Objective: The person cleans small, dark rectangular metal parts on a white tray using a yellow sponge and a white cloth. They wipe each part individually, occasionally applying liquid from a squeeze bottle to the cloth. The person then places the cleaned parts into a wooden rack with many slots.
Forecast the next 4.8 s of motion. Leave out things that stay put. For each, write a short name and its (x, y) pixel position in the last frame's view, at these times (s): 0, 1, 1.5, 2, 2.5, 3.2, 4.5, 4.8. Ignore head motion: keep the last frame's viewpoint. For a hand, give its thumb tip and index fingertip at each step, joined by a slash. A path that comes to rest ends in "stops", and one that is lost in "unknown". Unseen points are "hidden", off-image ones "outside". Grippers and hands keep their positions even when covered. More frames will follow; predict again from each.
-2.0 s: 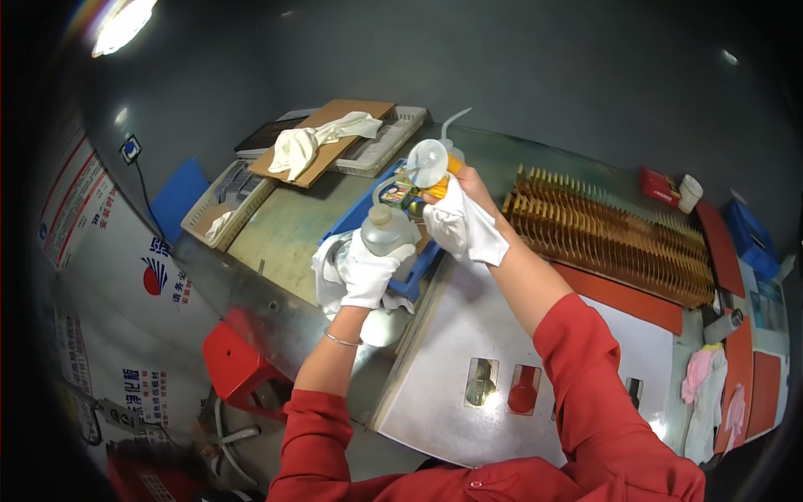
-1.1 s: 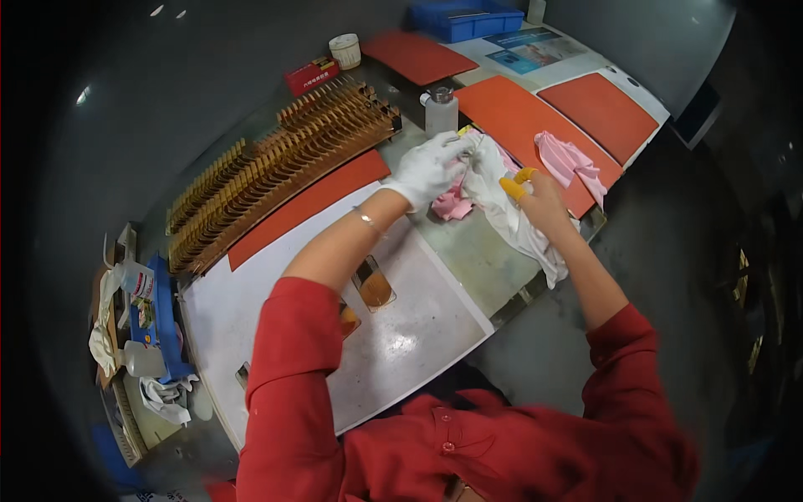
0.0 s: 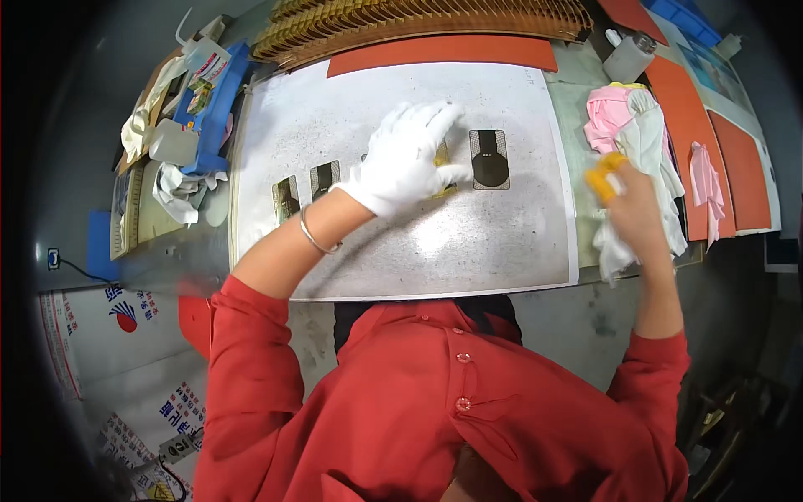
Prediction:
white wiping cloth: (614, 248) (532, 220) (531, 243) (532, 272) (537, 278) (487, 210) (500, 278) (448, 217)
round pale sponge pad: (592, 186) (487, 145) (491, 163) (495, 187) (496, 229) hidden (447, 223) (392, 165)
left hand: (467, 175)/(461, 113) (478, 186)/(472, 127) (479, 190)/(473, 128) (473, 209)/(473, 127) (436, 202)/(420, 123) (429, 196)/(404, 134) (408, 211)/(390, 131) (378, 212)/(357, 150)
right hand: (595, 182)/(599, 168) (497, 153)/(506, 149) (485, 170)/(507, 170) (490, 195)/(510, 196) (493, 215)/(514, 211) (435, 151)/(447, 144) (446, 224)/(466, 215) (390, 163)/(408, 150)

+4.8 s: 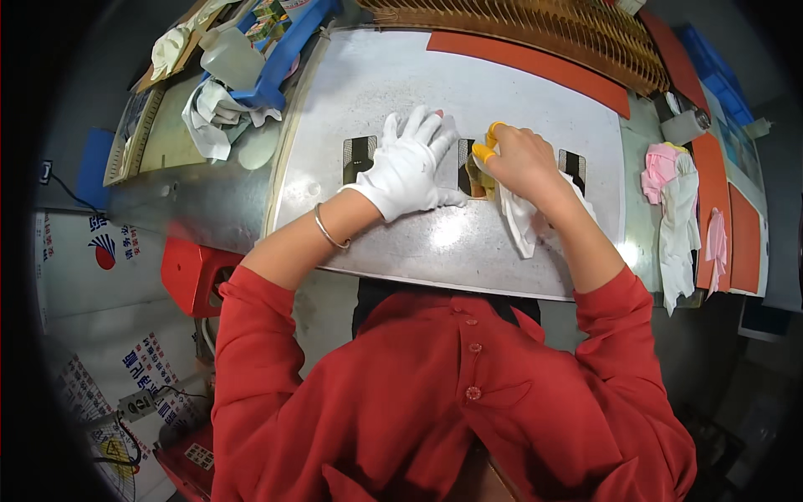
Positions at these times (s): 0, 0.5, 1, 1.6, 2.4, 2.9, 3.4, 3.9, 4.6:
white wiping cloth: (523, 220) (511, 226) (513, 262) (518, 272) (463, 221) (464, 253) (476, 277) (420, 192) (421, 245)
round pale sponge pad: (482, 156) (474, 168) (466, 181) (472, 207) (435, 187) (415, 177) (417, 219) (395, 201) (365, 178)
left hand: (455, 196)/(451, 130) (458, 191)/(462, 132) (452, 211)/(461, 135) (423, 190)/(424, 111) (406, 191)/(400, 128) (402, 203)/(405, 123) (379, 198)/(378, 120) (355, 194)/(335, 131) (353, 210)/(349, 134)
right hand: (484, 154)/(498, 146) (475, 160)/(487, 157) (466, 189)/(482, 189) (474, 208)/(489, 203) (420, 154)/(433, 154) (413, 184)/(432, 183) (416, 214)/(435, 207) (368, 139)/(381, 137) (366, 188)/(380, 182)

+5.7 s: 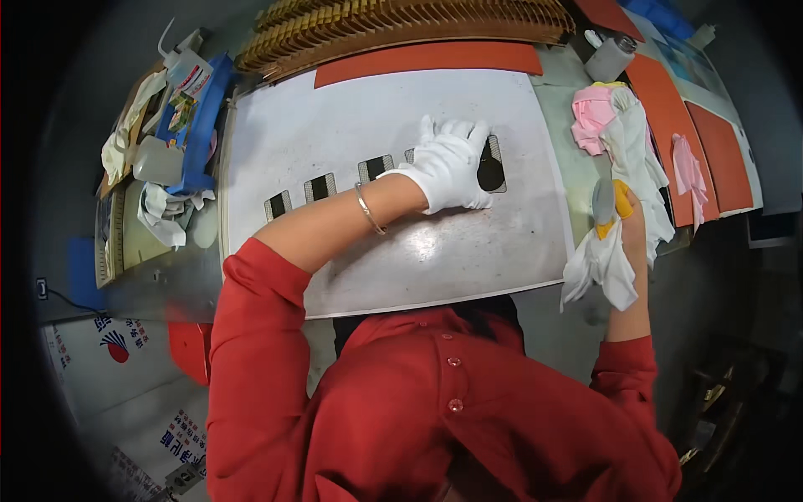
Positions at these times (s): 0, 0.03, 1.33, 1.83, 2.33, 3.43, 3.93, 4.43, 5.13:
round pale sponge pad: (604, 201) (601, 200) (590, 207) (588, 209) (592, 208) (598, 203) (602, 202) (603, 200) (608, 197)
dark gold rectangular metal plate: (277, 207) (277, 207) (277, 207) (277, 207) (277, 207) (277, 207) (283, 219) (287, 231) (280, 224)
dark gold rectangular metal plate: (320, 190) (320, 190) (320, 190) (320, 190) (320, 190) (337, 224) (328, 205) stops
dark gold rectangular metal plate: (375, 171) (375, 171) (375, 171) (375, 171) (390, 196) (381, 190) stops
dark gold rectangular metal plate: (410, 156) (410, 156) (453, 190) (428, 179) (438, 175) stops
left hand: (484, 198)/(482, 128) (485, 196)/(484, 131) (442, 214)/(451, 171) (423, 217)/(423, 152) (391, 223)/(405, 168) (337, 233)/(335, 195) (293, 249)/(279, 181) (293, 247)/(285, 204) (246, 210)/(278, 179)
right hand: (616, 191)/(603, 191) (614, 189)/(603, 190) (597, 200)/(590, 196) (595, 203)/(588, 199) (599, 205)/(592, 199) (610, 194)/(603, 191) (615, 195)/(607, 191) (616, 193)/(608, 188) (620, 188)/(612, 184)

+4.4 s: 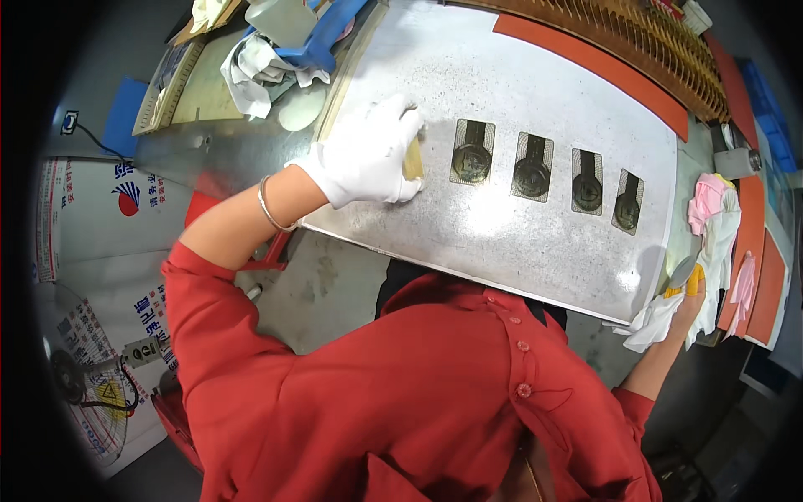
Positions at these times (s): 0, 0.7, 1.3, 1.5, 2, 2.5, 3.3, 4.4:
white wiping cloth: (652, 321) (655, 322) (655, 323) (652, 325) (693, 298) stops
round pale sponge pad: (681, 272) (684, 272) (685, 273) (683, 276) (690, 236) stops
light pink cloth: (743, 290) (743, 290) (743, 290) (743, 290) (743, 290) (730, 290) (678, 296) (659, 271)
left hand: (409, 176)/(423, 128) (402, 114)/(435, 99) (418, 102)/(426, 106) (417, 109)/(422, 106) (392, 88)/(407, 97) (382, 89)/(394, 96) (695, 309)/(711, 228) (396, 86)/(427, 90)
right hand: (692, 272)/(687, 264) (696, 270)/(690, 262) (695, 274)/(691, 264) (695, 269)/(693, 261) (741, 241)/(742, 237) (742, 255)/(743, 261) (704, 265)/(698, 246) (684, 239)/(678, 229)

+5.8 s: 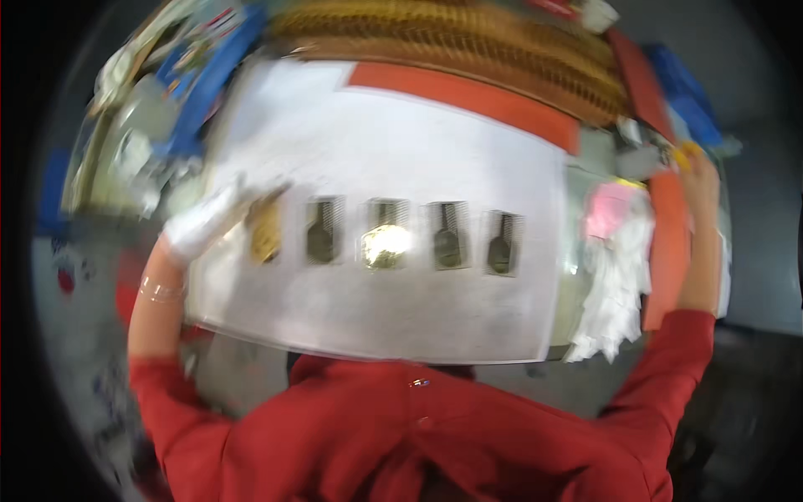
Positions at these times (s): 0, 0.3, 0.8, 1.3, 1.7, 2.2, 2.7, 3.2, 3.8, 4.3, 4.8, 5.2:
light pink cloth: hidden hidden hidden (484, 260) (334, 253) (337, 243) (330, 271) (488, 375) (485, 341) (485, 347) (484, 346) (480, 342)
left hand: (247, 184)/(272, 176) (245, 161)/(288, 178) (258, 169)/(293, 178) (260, 208)/(285, 179) (263, 237)/(273, 187) (267, 235)/(274, 189) (263, 223)/(274, 184) (317, 186)/(342, 160) (342, 191)/(360, 163) (346, 174)/(360, 167) (414, 225)/(420, 199) (437, 224)/(449, 190)
right hand: (679, 157)/(681, 144) (685, 151)/(688, 144) (691, 152)/(695, 145) (485, 212)/(484, 200) (281, 239)/(284, 229) (287, 247)/(287, 239) (301, 322)/(302, 315) (492, 341)/(493, 333) (477, 322)/(477, 317) (476, 324)/(475, 321) stops

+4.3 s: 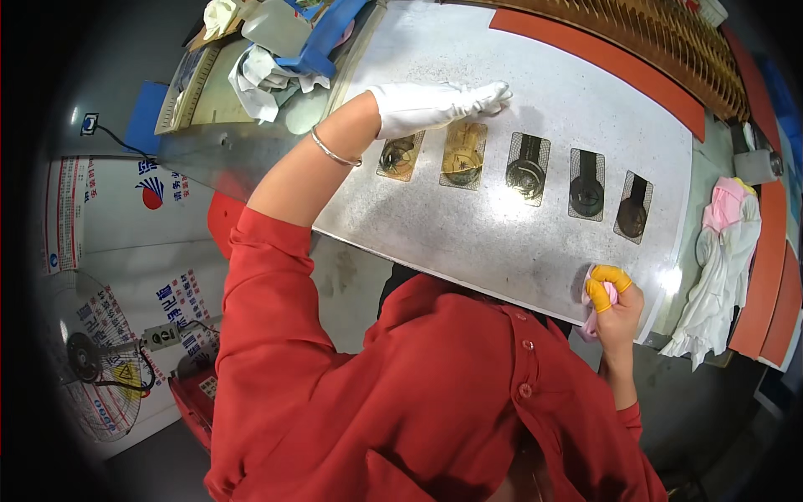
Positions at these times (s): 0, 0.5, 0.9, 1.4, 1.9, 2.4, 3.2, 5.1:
light pink cloth: (595, 307) (595, 306) (592, 300) (589, 309) hidden hidden (627, 248) (638, 322)
left hand: (499, 96)/(502, 100) (560, 157)/(561, 139) (581, 161)/(589, 136) (590, 157)/(585, 131) (560, 138)/(559, 124) (545, 141)/(543, 118) (509, 155)/(521, 124) (657, 189)/(620, 140)
right hand: (591, 282)/(591, 278) (589, 279)/(590, 274) (587, 278)/(588, 273) (590, 282)/(591, 277) (789, 171)/(792, 166) (785, 162)/(789, 155) (539, 193)/(544, 188) (630, 296)/(632, 293)

